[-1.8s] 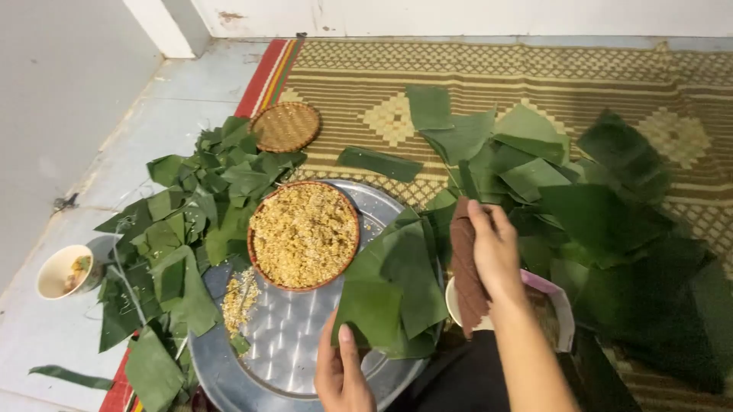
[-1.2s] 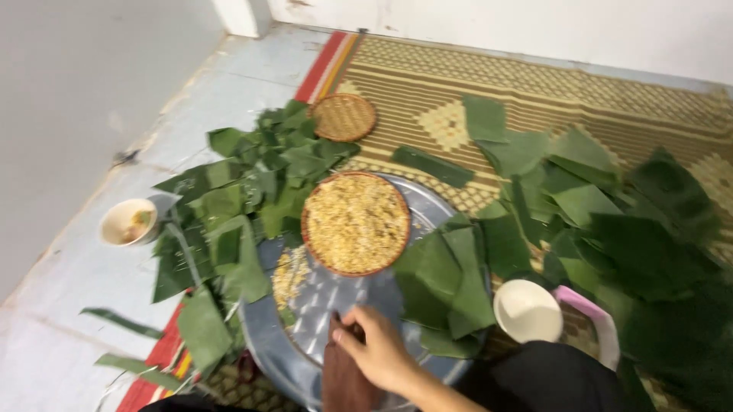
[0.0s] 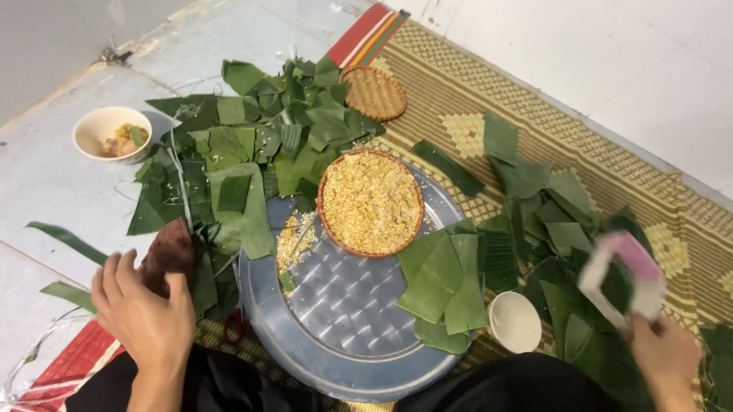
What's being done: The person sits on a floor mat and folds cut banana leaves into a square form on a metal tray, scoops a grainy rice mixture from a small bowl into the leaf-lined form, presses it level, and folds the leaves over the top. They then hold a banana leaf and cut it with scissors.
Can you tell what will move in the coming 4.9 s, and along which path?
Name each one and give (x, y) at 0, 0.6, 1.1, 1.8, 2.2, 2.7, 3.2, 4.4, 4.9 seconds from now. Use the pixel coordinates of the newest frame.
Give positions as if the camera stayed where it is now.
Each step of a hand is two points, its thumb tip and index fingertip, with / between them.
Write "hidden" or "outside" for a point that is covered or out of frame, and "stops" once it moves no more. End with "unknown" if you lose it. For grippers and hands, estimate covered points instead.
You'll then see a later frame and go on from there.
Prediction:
pink and white square mold: (622, 278) (348, 284) (350, 281) (350, 293) (342, 292) (341, 273) (359, 276) (362, 289) (361, 294)
cut banana leaf piece: (432, 279) (432, 279) (429, 274) (458, 259) (379, 301) (366, 297) (357, 284) (327, 273) (325, 273)
left hand: (171, 277)/(133, 256) (335, 300)/(308, 275) (327, 296)/(319, 270) (336, 305)/(313, 280) (320, 302)/(315, 293) (325, 288)/(323, 281) (329, 297)/(321, 279) (326, 290)/(298, 271) (336, 288)/(315, 252)
right hand: (636, 317)/(640, 340) (379, 291)/(397, 292) (415, 271)/(448, 252) (461, 289)/(473, 267) (416, 318)/(409, 300) (391, 297)/(393, 278) (378, 282)/(382, 275) (375, 282)/(393, 273) (386, 288)/(382, 273)

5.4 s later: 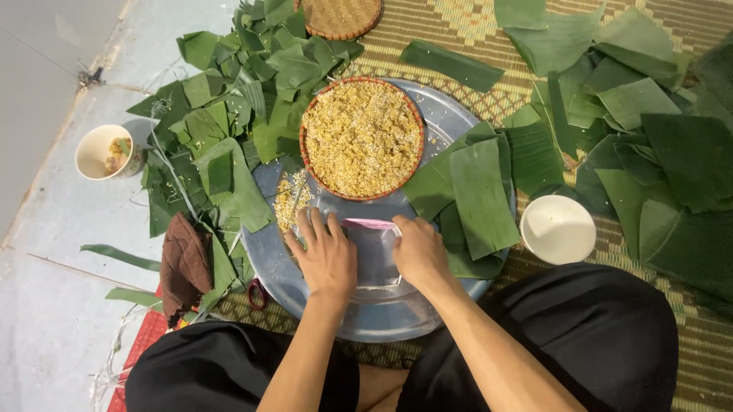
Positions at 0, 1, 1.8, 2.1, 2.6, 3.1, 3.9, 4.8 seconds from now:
pink and white square mold: (371, 255) (364, 249) (364, 249) (364, 249) (364, 249) (364, 249) (350, 252) (358, 246)
cut banana leaf piece: (321, 237) (324, 244) (315, 254) stops
cut banana leaf piece: (483, 198) (479, 197) (475, 192) (407, 333) (372, 328) (354, 271) (368, 247) (364, 251)
left hand: (345, 241)/(330, 218) (353, 251)/(322, 224) (310, 305)/(280, 277) (369, 334)/(367, 292) (348, 313)/(362, 290) (348, 284)/(340, 253) (333, 297)/(323, 279) (342, 287)/(342, 275)
right hand: (401, 240)/(395, 224) (472, 190)/(491, 180) (495, 204)/(496, 188) (408, 315)/(389, 276) (397, 359)/(345, 284) (358, 263)/(357, 240) (376, 222)/(375, 212) (360, 252)/(359, 242)

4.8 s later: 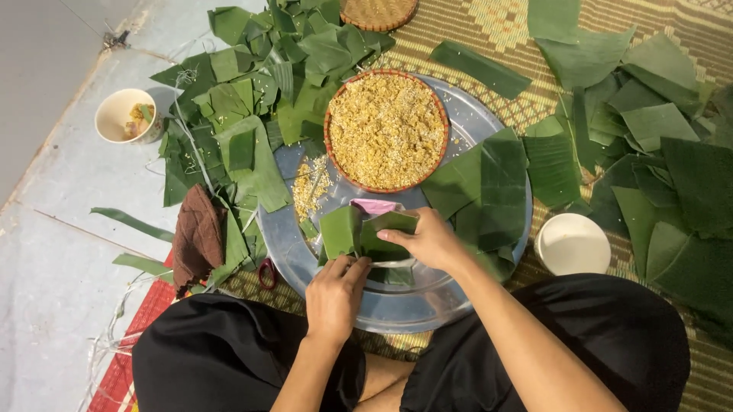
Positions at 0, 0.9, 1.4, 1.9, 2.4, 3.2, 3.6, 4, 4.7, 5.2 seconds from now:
pink and white square mold: (380, 233) (387, 229) (384, 226) (396, 222) (395, 222) (387, 217) stops
cut banana leaf piece: (339, 231) (339, 231) (340, 218) (355, 213) (353, 210) (342, 212) stops
cut banana leaf piece: (387, 238) (391, 249) (395, 260) (403, 267) (404, 266) (399, 264) (398, 269) (400, 272) (387, 265) (384, 265)
left hand: (363, 271)/(364, 259) (375, 270)/(354, 255) (370, 268)/(372, 224) (366, 259)/(385, 242) (369, 272)/(393, 231) (372, 258)/(396, 238) (375, 254)/(396, 238) (373, 252)/(387, 243) (353, 249)/(369, 242) (358, 248)/(371, 235)
right hand: (383, 239)/(382, 229) (400, 243)/(389, 237) (402, 253)/(385, 246) (418, 253)/(415, 235) (414, 252)/(431, 232) (423, 211)/(428, 218) (411, 270)/(426, 256) (411, 243)/(417, 250) (402, 263)/(414, 258) (390, 256)/(392, 246)

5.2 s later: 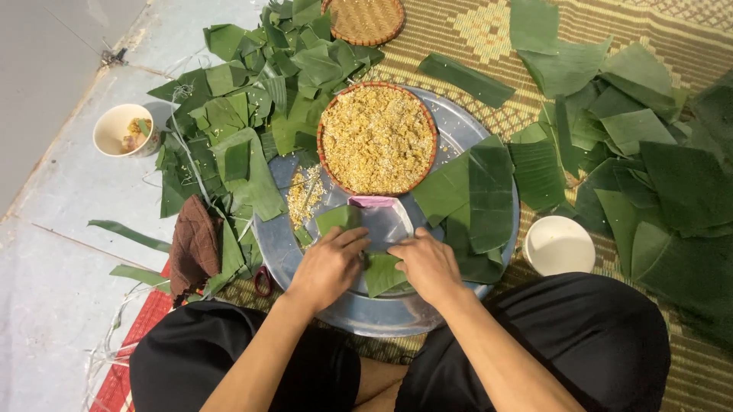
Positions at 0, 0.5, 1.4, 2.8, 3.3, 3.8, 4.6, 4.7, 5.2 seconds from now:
pink and white square mold: (378, 228) (378, 228) (378, 228) (391, 227) (392, 225) (388, 227) (388, 228) (388, 229) (392, 224)
cut banana leaf piece: (336, 222) (336, 222) (336, 222) (336, 222) (349, 212) (345, 217) (359, 222) stops
cut banana leaf piece: (384, 274) (392, 275) (394, 276) (402, 275) (389, 270) (389, 270) (402, 281) (406, 284) (412, 279)
left hand: (357, 257)/(369, 244) (362, 272)/(377, 258) (369, 261)/(381, 254) (409, 259)/(399, 240) (364, 223)/(348, 210) (359, 218)/(348, 205) (406, 274)/(398, 258) (408, 278)/(396, 263) (421, 275)/(403, 254)
right hand: (390, 264)/(392, 254) (390, 259)/(402, 251) (402, 278)/(400, 251) (420, 233)/(420, 232) (421, 238)/(421, 229) (421, 239)/(418, 235) (416, 235)/(420, 231) (415, 234)/(420, 230) (408, 235)/(421, 236)

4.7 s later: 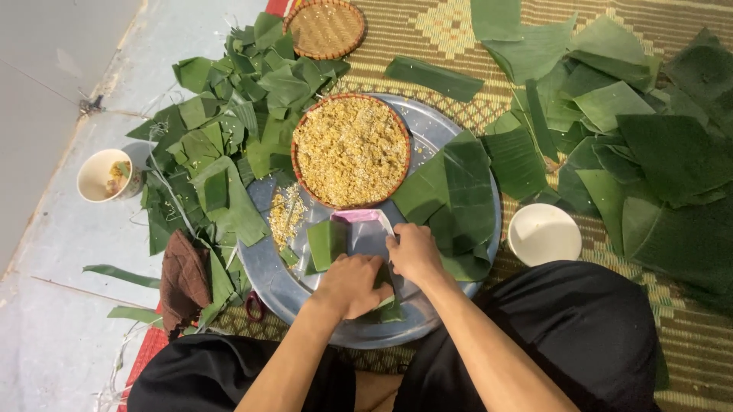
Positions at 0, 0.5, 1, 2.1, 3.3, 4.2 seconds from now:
pink and white square mold: (364, 239) (366, 235) (356, 237) (356, 237) (359, 255) (364, 266)
cut banana leaf piece: (326, 243) (326, 243) (326, 243) (326, 243) (326, 243) (321, 258)
cut banana leaf piece: (379, 295) (379, 291) (346, 309) stops
dark banana leaf piece: (468, 192) (468, 192) (460, 188) (354, 275) (362, 252) (359, 236)
left hand: (385, 288)/(375, 273) (398, 283)/(380, 263) (303, 347)/(279, 313) (364, 334)/(354, 278) (342, 292)/(360, 263) (349, 244)/(341, 246)
right hand: (390, 241)/(397, 236) (381, 244)/(397, 242) (462, 210)/(497, 190) (373, 271)/(373, 281) (377, 242)/(379, 237) (390, 235)/(376, 227)

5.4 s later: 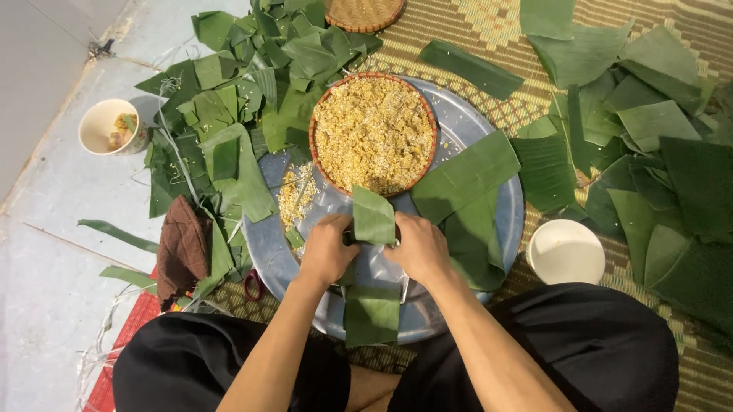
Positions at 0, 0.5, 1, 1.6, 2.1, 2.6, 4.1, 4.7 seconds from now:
dark banana leaf piece: (372, 215) (368, 218) (371, 219) (366, 217) (362, 214) (363, 218) (351, 231) (351, 231)
long banana leaf piece: (465, 176) (465, 176) (465, 176) (465, 176) (465, 176) (465, 176) (471, 174) (385, 280)
left hand: (356, 252)/(354, 228) (359, 254)/(349, 232) (369, 252)/(353, 237) (354, 250)/(346, 201) (375, 234)/(381, 222) (378, 260)/(370, 202) (365, 330)/(340, 295) (361, 327)/(296, 259)
right hand: (385, 249)/(395, 237) (391, 248)/(396, 217) (380, 254)/(396, 235) (382, 250)/(393, 228) (389, 262)/(394, 239) (388, 263)/(390, 239) (498, 174)/(508, 165) (404, 274)/(385, 244)

